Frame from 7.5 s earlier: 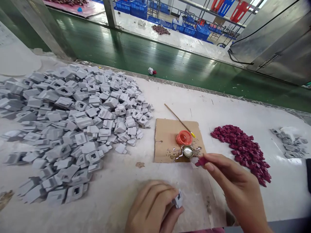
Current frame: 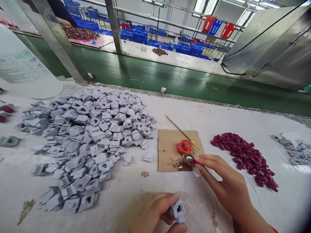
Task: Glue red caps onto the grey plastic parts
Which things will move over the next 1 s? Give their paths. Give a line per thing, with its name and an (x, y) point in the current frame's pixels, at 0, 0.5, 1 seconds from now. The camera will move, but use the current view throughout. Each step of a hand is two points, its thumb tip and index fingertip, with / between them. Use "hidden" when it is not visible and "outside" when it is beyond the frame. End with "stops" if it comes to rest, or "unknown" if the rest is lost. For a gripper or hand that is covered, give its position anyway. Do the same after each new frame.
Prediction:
dark red cap: (193, 162) (192, 159) (186, 206)
right hand: (202, 166)/(196, 162) (199, 163)/(191, 159) (193, 209)/(187, 208)

